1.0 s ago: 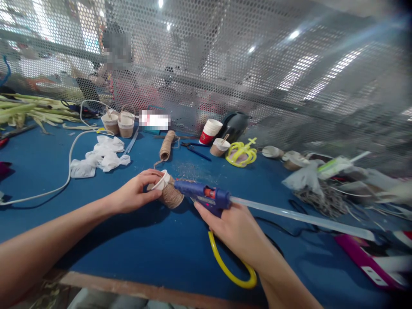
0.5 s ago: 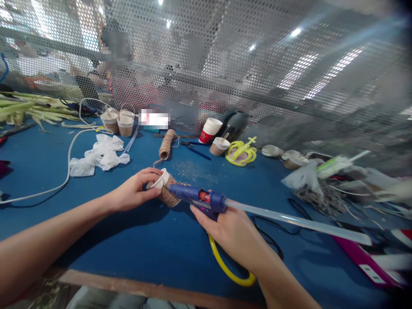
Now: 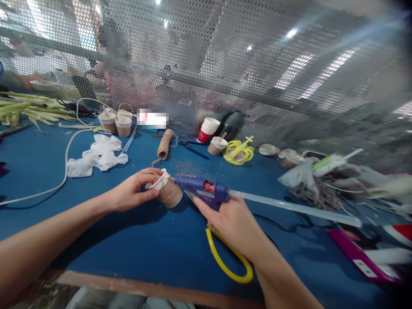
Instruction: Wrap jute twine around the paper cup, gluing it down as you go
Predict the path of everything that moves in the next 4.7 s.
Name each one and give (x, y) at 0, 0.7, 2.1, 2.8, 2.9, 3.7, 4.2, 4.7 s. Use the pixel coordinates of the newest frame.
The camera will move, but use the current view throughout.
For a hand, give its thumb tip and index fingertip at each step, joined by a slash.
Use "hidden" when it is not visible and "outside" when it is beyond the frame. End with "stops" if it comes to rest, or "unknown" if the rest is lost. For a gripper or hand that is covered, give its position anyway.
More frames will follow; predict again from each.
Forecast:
right hand: (199, 198)/(193, 198) (200, 200)/(193, 198) (197, 196)/(206, 213) (194, 202)/(193, 209) (196, 200)/(198, 211) (195, 201)/(196, 210) (196, 194)/(212, 218) (194, 201)/(198, 214)

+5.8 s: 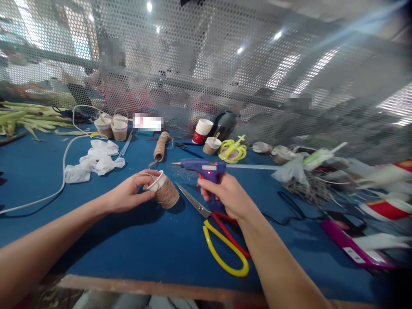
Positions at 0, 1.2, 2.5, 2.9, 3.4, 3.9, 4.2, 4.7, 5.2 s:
twine-wrapped paper cup: (165, 191) (168, 199) (172, 202) (172, 203) (168, 200) (167, 201) (167, 201) (163, 199) (167, 201)
blue hot glue gun: (207, 169) hidden (194, 173) stops
jute twine strand: (149, 166) (168, 169) (177, 171) (176, 174) (171, 177) (170, 180) (170, 180) (168, 181) (167, 182)
left hand: (157, 191)/(156, 196) (158, 196)/(160, 198) (159, 199)/(161, 204) (159, 200)/(161, 204) (164, 209)/(167, 199) (166, 211)/(169, 204) (165, 211)/(168, 207) (164, 205)/(164, 203) (163, 207)/(166, 207)
right hand: (198, 178)/(200, 183) (169, 170)/(170, 171) (177, 176)/(179, 180) (176, 177)/(177, 184) (173, 181)/(174, 185) (171, 185)/(172, 189) (171, 185)/(173, 190) (166, 191)/(169, 193) (168, 189)/(169, 191)

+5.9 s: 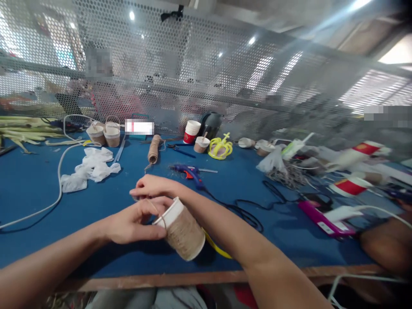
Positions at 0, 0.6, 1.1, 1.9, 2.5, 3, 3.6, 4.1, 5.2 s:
twine-wrapped paper cup: (182, 229) (172, 200) (166, 191) (162, 191) (162, 191) (164, 192) stops
blue hot glue gun: (190, 171) (190, 168) (202, 172) (188, 190) (187, 192) (191, 186) stops
jute twine strand: (145, 198) (144, 172) stops
left hand: (168, 232)/(172, 236) (165, 206)/(160, 209) (160, 195)/(159, 199) (158, 193)/(160, 195) stops
right hand: (131, 192)/(139, 196) (193, 177)/(193, 175) (192, 186)/(192, 189) (188, 198)/(188, 203) (187, 201)/(187, 205) (191, 196)/(190, 202) (193, 193)/(188, 199) (196, 195)/(188, 197) (193, 193)/(190, 202)

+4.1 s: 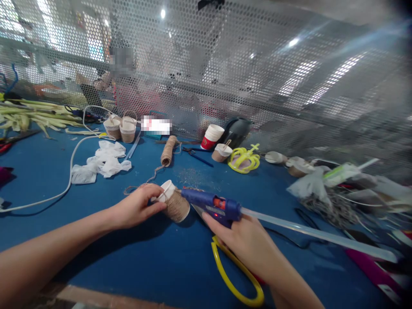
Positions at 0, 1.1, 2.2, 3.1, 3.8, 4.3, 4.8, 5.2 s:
blue hot glue gun: (215, 206) (215, 207) (209, 214) (215, 202) (205, 214) (214, 202) (213, 194) (212, 171)
right hand: (213, 216)/(201, 215) (209, 212)/(203, 221) (202, 221)/(196, 220) (205, 211)/(210, 224) (199, 223)/(194, 219) (205, 211)/(209, 225) (202, 205)/(214, 223) (206, 174)/(209, 182)

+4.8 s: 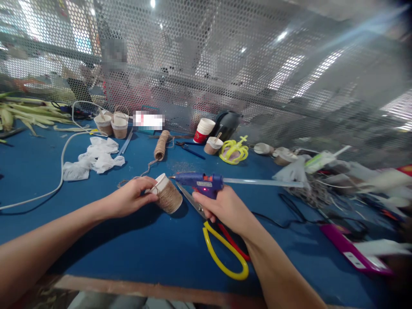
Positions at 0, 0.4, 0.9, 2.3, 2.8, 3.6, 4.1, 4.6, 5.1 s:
twine-wrapped paper cup: (167, 194) (168, 194) (167, 201) (170, 208) (172, 210) (167, 203) (168, 204) (168, 204) (164, 202)
blue hot glue gun: (203, 183) (204, 162) hidden (193, 169) stops
jute twine strand: (148, 168) (148, 168) (148, 168) (181, 182) (179, 181) (174, 181) (173, 182) (172, 182) (170, 183)
left hand: (159, 196)/(162, 196) (159, 195)/(160, 198) (159, 200)/(161, 200) (161, 204)/(166, 208) (159, 208)/(167, 211) (169, 211)/(170, 202) (166, 208)/(167, 206) (167, 210)/(168, 207) (164, 203)/(164, 208)
right hand: (193, 193)/(205, 209) (198, 166)/(201, 173) (163, 173)/(166, 173) (181, 179)/(181, 184) (178, 182)/(179, 188) (174, 187)/(174, 190) (174, 189)/(176, 194) (171, 190)/(174, 195) (167, 195)/(169, 199)

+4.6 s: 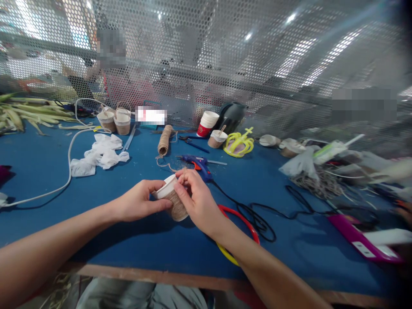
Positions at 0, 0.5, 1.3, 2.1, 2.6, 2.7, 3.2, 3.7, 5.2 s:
twine-wrapped paper cup: (174, 197) (169, 195) (195, 234) (181, 192) (174, 184) stops
blue hot glue gun: (198, 163) (198, 163) (198, 163) (206, 149) (216, 181) (215, 183) (207, 187) (207, 189) (212, 186)
jute twine strand: (178, 175) (175, 177) hidden (156, 159) stops
left hand: (173, 203)/(173, 200) (170, 196)/(170, 201) (177, 231)/(175, 234) (170, 194)/(167, 200) (166, 183)/(168, 185) stops

